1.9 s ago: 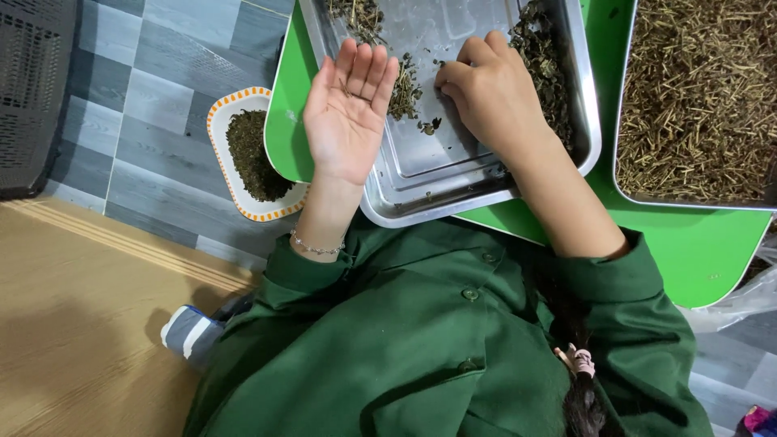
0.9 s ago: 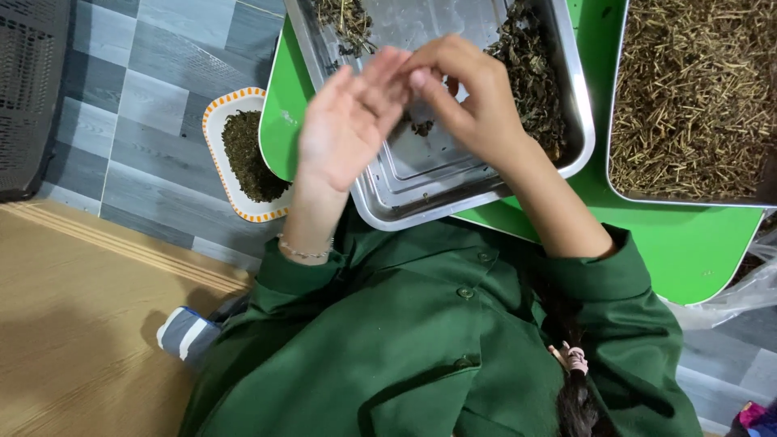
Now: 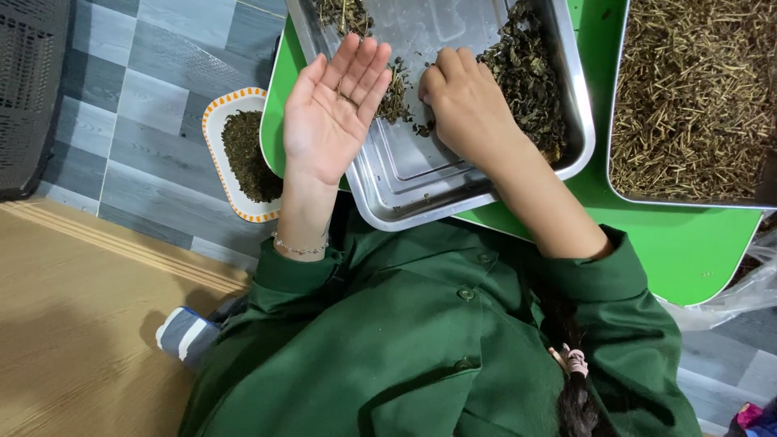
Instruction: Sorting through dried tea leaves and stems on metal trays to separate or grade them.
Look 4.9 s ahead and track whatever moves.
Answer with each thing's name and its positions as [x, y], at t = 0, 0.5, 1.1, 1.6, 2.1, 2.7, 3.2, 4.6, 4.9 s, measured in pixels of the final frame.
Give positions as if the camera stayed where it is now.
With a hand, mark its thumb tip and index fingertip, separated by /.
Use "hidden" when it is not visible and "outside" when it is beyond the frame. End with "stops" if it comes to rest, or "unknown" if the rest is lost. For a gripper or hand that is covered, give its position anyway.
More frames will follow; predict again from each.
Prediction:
bunch of dried tea stems: [346, 97] [396, 121] [334, 88] [338, 87] [337, 86] [339, 87] [338, 87] [363, 81] [364, 82]
left hand: [322, 60]/[358, 40] [377, 81]/[413, 73] [302, 54]/[347, 25] [313, 56]/[356, 30] [312, 56]/[354, 31] [313, 56]/[355, 31] [313, 55]/[355, 32] [343, 52]/[383, 32] [344, 54]/[382, 33]
right hand: [434, 93]/[432, 91] [405, 91]/[405, 83] [391, 141]/[373, 107] [420, 120]/[410, 105] [438, 94]/[415, 87] [428, 80]/[426, 69] [429, 70]/[429, 73] [424, 77]/[426, 73] [423, 80]/[428, 78]

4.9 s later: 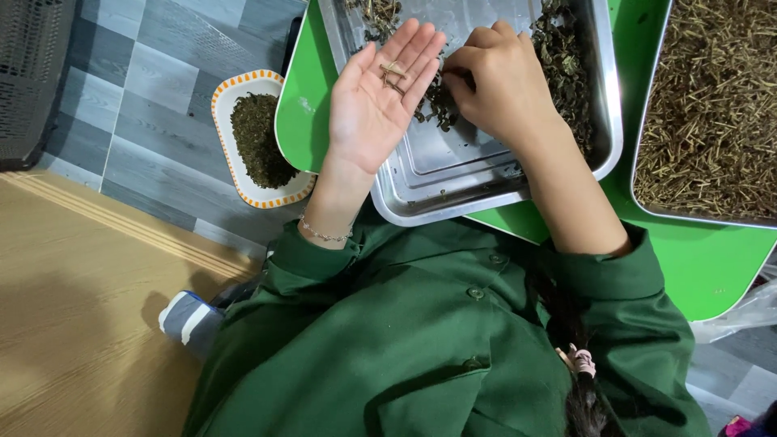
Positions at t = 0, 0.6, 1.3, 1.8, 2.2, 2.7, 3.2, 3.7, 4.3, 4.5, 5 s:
bunch of dried tea stems: [392, 75] [392, 74] [392, 73] [393, 76] [403, 84] [394, 78] [391, 76] [399, 85] [398, 78] [402, 82] [409, 88]
left hand: [374, 44]/[416, 26] [374, 42]/[415, 24] [373, 42]/[414, 24] [373, 42]/[417, 24] [386, 49]/[428, 41] [374, 45]/[417, 27] [372, 45]/[415, 27] [382, 49]/[425, 36] [379, 46]/[423, 31] [384, 46]/[430, 35] [397, 52]/[443, 44]
right hand: [449, 76]/[454, 74] [453, 73]/[459, 70] [451, 68]/[461, 70] [452, 48]/[453, 52] [436, 53]/[420, 44] [457, 78]/[458, 74] [455, 73]/[469, 74] [438, 63]/[440, 57] [511, 132]/[519, 142] [500, 105]/[496, 105] [460, 89]/[463, 89]

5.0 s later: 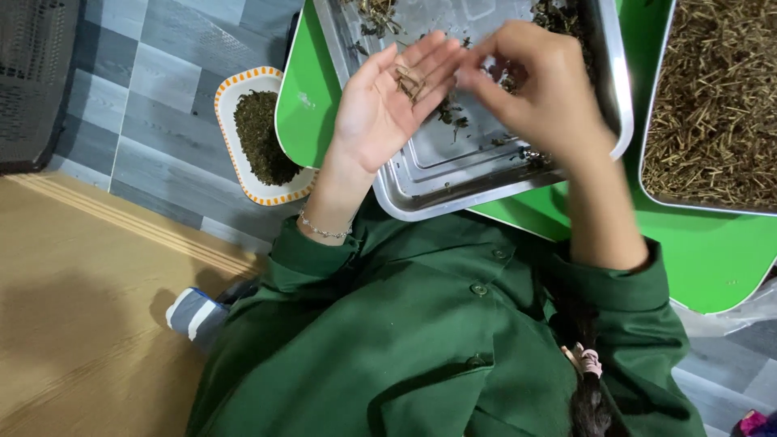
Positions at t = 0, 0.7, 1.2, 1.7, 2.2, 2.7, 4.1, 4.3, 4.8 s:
left hand: [395, 45]/[442, 36] [397, 47]/[444, 37] [385, 43]/[430, 27] [381, 41]/[419, 27] stops
right hand: [460, 81]/[463, 82] [459, 85]/[465, 84] [499, 56]/[491, 43] [473, 74]/[477, 66] [499, 43]/[486, 24] [485, 49]/[490, 53] [472, 49]/[468, 46] [466, 53]/[472, 53] [457, 57]/[468, 55]

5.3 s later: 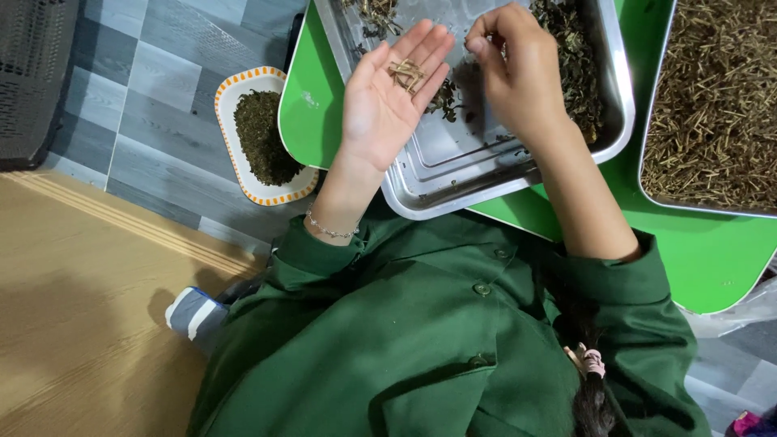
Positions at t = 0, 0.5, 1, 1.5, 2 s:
bunch of dried tea stems: [406, 75] [421, 84] [393, 74] stops
left hand: [388, 44]/[428, 24] [404, 52]/[446, 40] [368, 47]/[380, 40] [373, 47]/[393, 34] [373, 46]/[393, 34]
right hand: [478, 46]/[473, 48] [475, 31]/[455, 21] [498, 52]/[489, 48] [476, 55]/[487, 60] [474, 52]/[467, 32]

